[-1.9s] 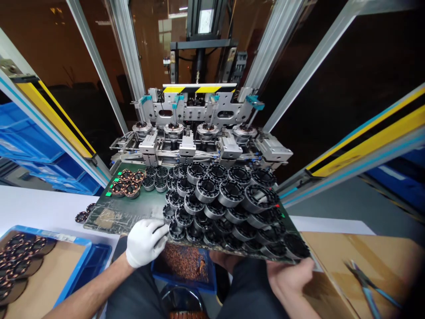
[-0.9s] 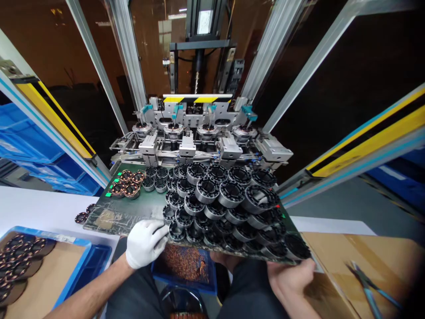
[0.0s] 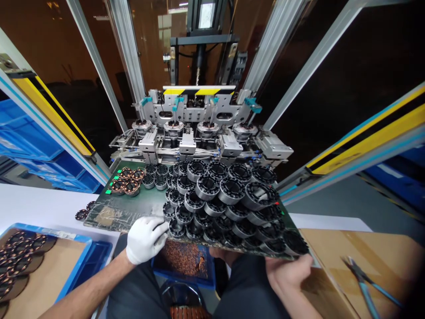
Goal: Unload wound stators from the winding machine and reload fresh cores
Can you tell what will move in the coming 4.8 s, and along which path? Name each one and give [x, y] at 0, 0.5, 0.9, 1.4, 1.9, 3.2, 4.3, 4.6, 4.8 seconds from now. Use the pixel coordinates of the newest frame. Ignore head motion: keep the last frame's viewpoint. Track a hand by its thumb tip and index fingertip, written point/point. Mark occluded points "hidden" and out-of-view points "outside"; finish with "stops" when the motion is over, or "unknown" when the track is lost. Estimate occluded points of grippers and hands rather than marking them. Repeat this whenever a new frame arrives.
right hand: [298, 249]/[291, 240] [298, 248]/[291, 237] [297, 248]/[291, 235] [299, 249]/[293, 234] [299, 249]/[292, 237] [297, 245]/[292, 229] [297, 247]/[293, 236] stops

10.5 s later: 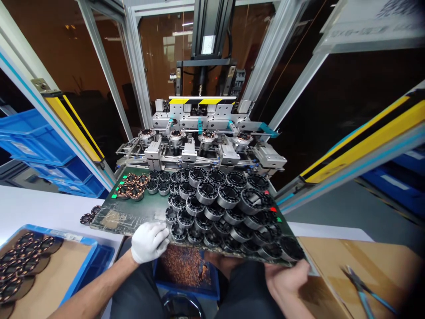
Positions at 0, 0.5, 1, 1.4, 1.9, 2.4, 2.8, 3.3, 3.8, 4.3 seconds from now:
right hand: [294, 253]/[288, 241] [295, 254]/[289, 241] [293, 250]/[282, 241] [292, 250]/[280, 239] [293, 250]/[285, 241] stops

